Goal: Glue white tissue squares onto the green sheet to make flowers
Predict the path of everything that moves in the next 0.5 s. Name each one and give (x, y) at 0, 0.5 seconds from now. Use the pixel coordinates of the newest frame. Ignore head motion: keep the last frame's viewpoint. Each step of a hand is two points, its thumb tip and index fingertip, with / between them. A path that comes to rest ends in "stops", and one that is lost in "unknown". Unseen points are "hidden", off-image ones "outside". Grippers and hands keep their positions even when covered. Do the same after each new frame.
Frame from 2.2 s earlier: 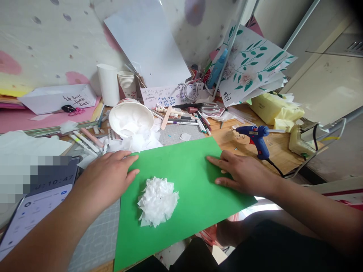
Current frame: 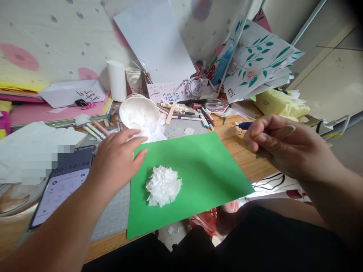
green-patterned wooden craft stick: (276, 138) (238, 147)
left hand: (143, 154)/(144, 145) (197, 171)/(197, 179)
right hand: (248, 136)/(249, 140) (219, 155)/(217, 152)

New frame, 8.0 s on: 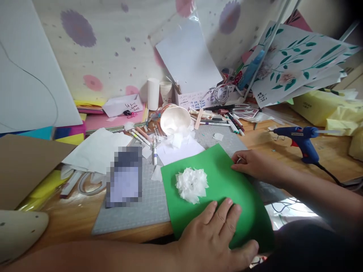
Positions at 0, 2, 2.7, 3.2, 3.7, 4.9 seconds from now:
green paper sheet with white tissue flower: (213, 198) (206, 193) stops
green-patterned wooden craft stick: (238, 161) (232, 151) stops
blue hot glue gun: (299, 139) (244, 167) (252, 179) (251, 181) (253, 181) (250, 178)
left hand: (246, 251)/(259, 240) (234, 229)/(233, 211) stops
right hand: (230, 167)/(234, 168) (243, 178)/(249, 178) (251, 177)/(258, 182) (251, 177)/(259, 182) (250, 177)/(260, 183) (247, 181)/(257, 182)

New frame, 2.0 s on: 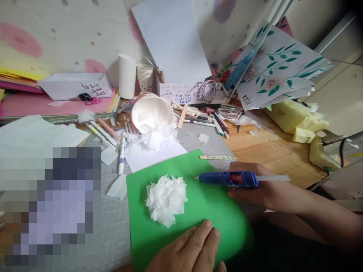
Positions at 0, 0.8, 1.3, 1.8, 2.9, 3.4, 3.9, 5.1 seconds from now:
blue hot glue gun: (231, 179) (240, 192) (238, 195) (240, 195) (239, 193) (243, 191) hidden (225, 163)
left hand: (218, 261)/(217, 235) (218, 260)/(218, 237) (216, 260)/(216, 237) (218, 258)/(218, 237) (216, 260)/(218, 236) (217, 258)/(218, 237) (216, 258)/(218, 237) (215, 267)/(217, 259)
right hand: (230, 193)/(236, 191) (237, 189)/(244, 194) (237, 189)/(244, 194) (236, 189)/(246, 195) (234, 195)/(243, 195) (240, 197)/(248, 196) unknown

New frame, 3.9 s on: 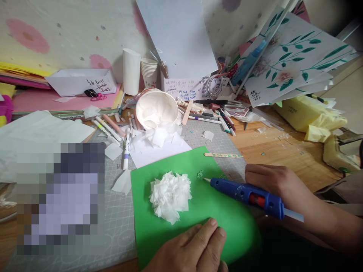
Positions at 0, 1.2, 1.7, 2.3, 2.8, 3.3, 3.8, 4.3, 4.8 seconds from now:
green-patterned wooden craft stick: (223, 155) (223, 155) (223, 155) (223, 155) (229, 145) (248, 140) (216, 130) (217, 132) (209, 142)
blue hot glue gun: hidden (232, 162) (299, 139) (306, 144) stops
small white tissue square: hidden hidden hidden hidden hidden hidden (191, 163) (195, 158) (199, 164)
left hand: (221, 257)/(223, 236) (220, 267)/(222, 259) unknown

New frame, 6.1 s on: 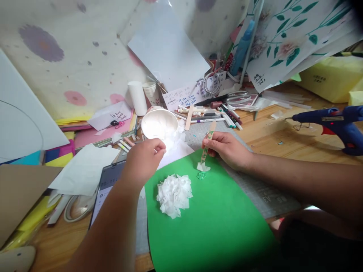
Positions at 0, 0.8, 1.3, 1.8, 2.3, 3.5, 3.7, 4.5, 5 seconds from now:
green-patterned wooden craft stick: (208, 143) (208, 142) (208, 142) (209, 141) (200, 141) (200, 145) (209, 142) (203, 147) (203, 147)
left hand: (164, 150)/(165, 152) (180, 148)/(182, 151) (193, 170)/(195, 173) (189, 167)/(191, 171) (196, 172)/(199, 175) (192, 167)/(193, 170) (193, 164)/(193, 168) (170, 148)/(170, 142) (169, 139)/(170, 142)
right hand: (202, 142)/(204, 149) (202, 143)/(205, 150) (203, 142)/(204, 149) (204, 140)/(205, 148) (194, 142)/(197, 150) (196, 148)/(201, 153) (203, 141)/(204, 149) (196, 146)/(201, 154) (197, 147)/(202, 155)

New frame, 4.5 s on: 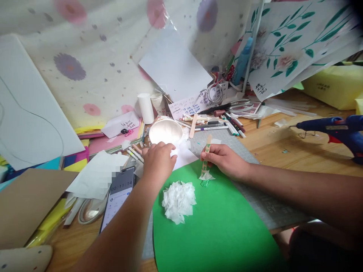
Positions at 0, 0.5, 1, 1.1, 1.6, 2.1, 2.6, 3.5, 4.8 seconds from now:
small white tissue square: hidden (178, 145) (197, 171) (198, 174) (200, 178) (202, 178) stops
left hand: (175, 155)/(175, 150) (175, 147)/(175, 150) (189, 175)/(191, 178) (190, 177)/(191, 181) (193, 180)/(194, 184) (197, 179)/(196, 182) (196, 176)/(197, 180) (193, 177)/(198, 183) (198, 173)/(200, 174)

